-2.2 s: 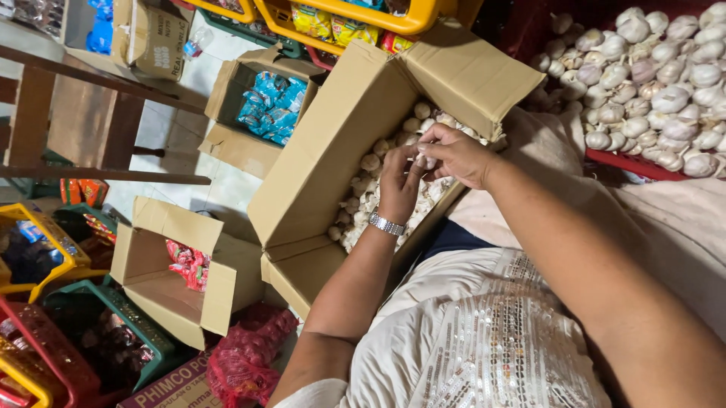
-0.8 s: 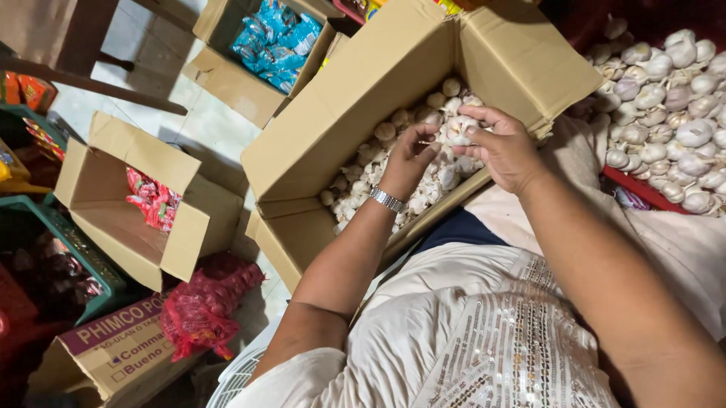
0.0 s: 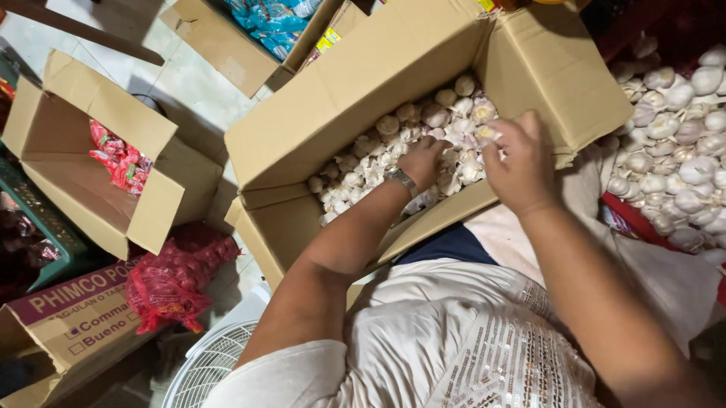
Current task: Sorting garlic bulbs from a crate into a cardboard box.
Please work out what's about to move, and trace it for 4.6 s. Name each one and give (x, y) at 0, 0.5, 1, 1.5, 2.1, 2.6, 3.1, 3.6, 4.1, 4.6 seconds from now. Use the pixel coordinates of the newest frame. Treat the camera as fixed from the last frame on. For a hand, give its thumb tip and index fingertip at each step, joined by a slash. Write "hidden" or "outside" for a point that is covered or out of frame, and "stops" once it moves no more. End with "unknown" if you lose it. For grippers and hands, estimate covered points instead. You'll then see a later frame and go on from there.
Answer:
white garlic bulb: hidden (448, 166) (461, 154) (477, 145) (488, 143) (478, 147) (481, 150) (499, 144) (489, 137) (492, 148)
left hand: (442, 166)/(449, 147) (448, 179)/(440, 162) (453, 162)/(457, 147) (482, 162)/(472, 127) (482, 146)/(484, 133) (466, 148)/(465, 141) (438, 123)/(443, 124) (495, 156)/(494, 129) (490, 147)/(484, 118) (475, 147)/(480, 134)
right hand: (494, 142)/(490, 120) (480, 147)/(480, 139) (452, 188)/(451, 133) (488, 134)/(481, 124) (491, 129)/(484, 117) (473, 148)/(470, 129) (490, 149)/(473, 123) (514, 115)/(507, 128) (500, 144)/(501, 115) (493, 159)/(498, 133)

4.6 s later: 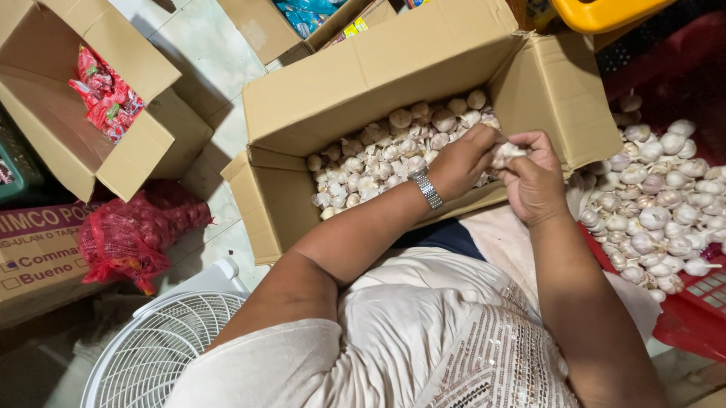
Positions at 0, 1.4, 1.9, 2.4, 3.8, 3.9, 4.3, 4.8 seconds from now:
white garlic bulb: (507, 154) (645, 152) hidden hidden hidden hidden hidden hidden
white garlic bulb: hidden hidden hidden (440, 165) (472, 143) (473, 141) (469, 148) (460, 158)
left hand: (494, 149)/(500, 139) (433, 182)/(443, 173) (441, 194)/(455, 189) (431, 167)/(443, 162) (459, 150)/(467, 125) (458, 148)/(466, 124) (458, 155)/(463, 133) (443, 162)/(451, 151)
right hand: (503, 165)/(514, 142) (667, 151)/(656, 136) (519, 131)/(529, 108) (461, 149)/(459, 146) (477, 150)/(475, 127) (474, 153)/(475, 126) (462, 162)/(472, 128) (450, 176)/(455, 142)

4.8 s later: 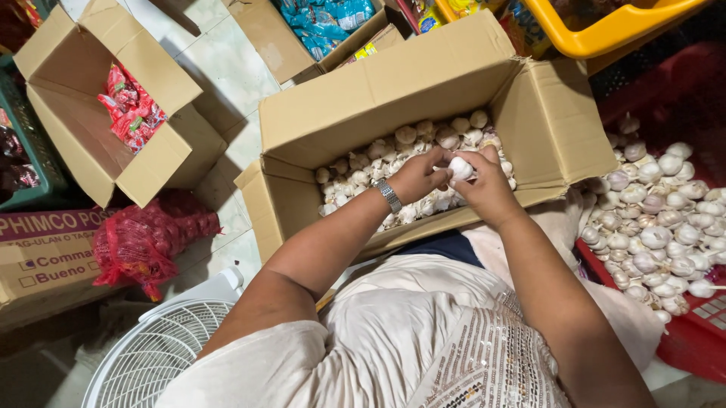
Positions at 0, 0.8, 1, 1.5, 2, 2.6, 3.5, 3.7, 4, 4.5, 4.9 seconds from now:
white garlic bulb: (461, 169) (480, 167) (484, 167) (514, 154) (578, 153) hidden hidden hidden hidden hidden hidden
white garlic bulb: hidden hidden hidden hidden hidden hidden (454, 170) (470, 171) (486, 166) (473, 165) (477, 164)
left hand: (445, 172)/(452, 162) (474, 174)/(481, 146) (476, 181)/(486, 146) (483, 179)/(488, 141) (456, 184)/(470, 172) (418, 204)/(426, 202) (448, 148)/(457, 145) (467, 160)/(474, 145) (456, 170)/(465, 155) (460, 177)/(465, 149) (462, 175)/(466, 152)
right hand: (451, 185)/(456, 153) (500, 144)/(481, 150) (501, 141)/(483, 150) (541, 141)/(517, 140) (614, 145)/(578, 130) (448, 165)/(452, 134) (450, 189)/(456, 156) (451, 191)/(466, 159) (473, 185)/(479, 139) (468, 185)/(472, 147) (474, 183)/(474, 147)

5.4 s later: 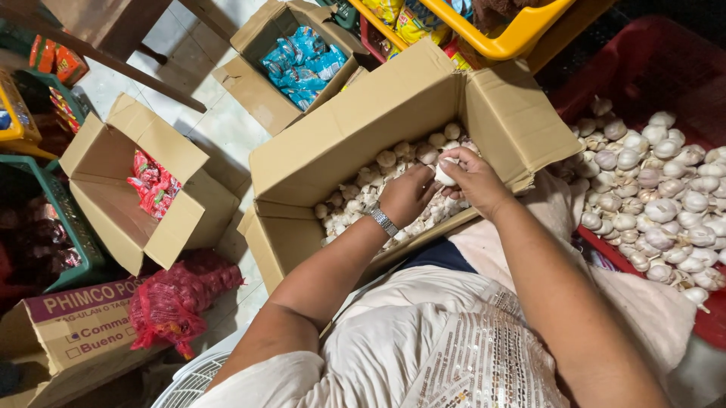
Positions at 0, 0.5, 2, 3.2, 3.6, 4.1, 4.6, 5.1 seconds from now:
left hand: (435, 186)/(431, 180) (434, 176)/(433, 164) (429, 146)/(434, 149) (444, 170)/(446, 151) (442, 168)/(444, 151) (440, 167)/(439, 157) (437, 169)/(435, 156) (452, 174)/(451, 154)
right hand: (442, 163)/(444, 156) (452, 151)/(442, 157) (439, 182)/(439, 154) (450, 176)/(448, 149) (448, 181)/(446, 154) (445, 178)/(445, 150) (462, 171)/(453, 145) (455, 177)/(454, 150)

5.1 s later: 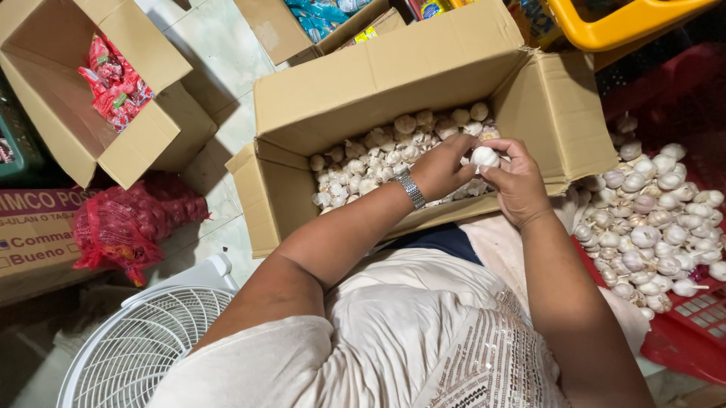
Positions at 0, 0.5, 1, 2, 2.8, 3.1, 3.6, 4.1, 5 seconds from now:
white garlic bulb: (484, 159) (481, 160) (485, 161) (483, 163) (484, 177) (479, 179) (472, 165) (463, 155) (490, 149)
left hand: (474, 167)/(478, 146) (463, 159)/(475, 143) (477, 163)/(484, 144) (477, 161)/(483, 145) (482, 186)/(486, 153) (474, 186)/(485, 159) (471, 173)/(476, 147) (461, 169)/(466, 130) (475, 146)/(479, 143)
right hand: (478, 172)/(486, 143) (479, 166)/(486, 142) (490, 153)/(493, 142) (475, 170)/(478, 144) (506, 147)/(496, 154) (506, 148)/(496, 152) (507, 151)/(500, 151) (478, 151)/(481, 135) (502, 148)/(502, 150)

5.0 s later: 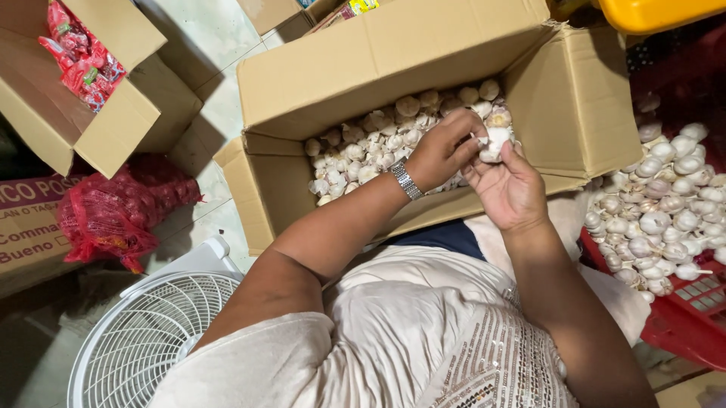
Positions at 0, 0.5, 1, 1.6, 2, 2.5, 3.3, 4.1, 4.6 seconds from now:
white garlic bulb: (495, 144) (518, 160) (680, 171) hidden hidden hidden hidden hidden hidden
white garlic bulb: hidden hidden hidden hidden (453, 139) (479, 148) (512, 168) (487, 158) (508, 161)
left hand: (478, 140)/(483, 137) (438, 142)/(448, 138) (462, 177)/(477, 165) (453, 182)/(466, 171) (459, 144)/(461, 126) (469, 156)/(485, 117) (519, 173)/(523, 147) (484, 160)/(489, 139) (505, 151)/(508, 140)
right hand: (509, 142)/(508, 145) (540, 157)/(526, 136) outside/(711, 173) (479, 141)/(476, 129) (472, 144)/(470, 148) (486, 154)/(476, 129) (537, 138)/(526, 153) (503, 154)/(492, 144) (510, 158)/(503, 136)

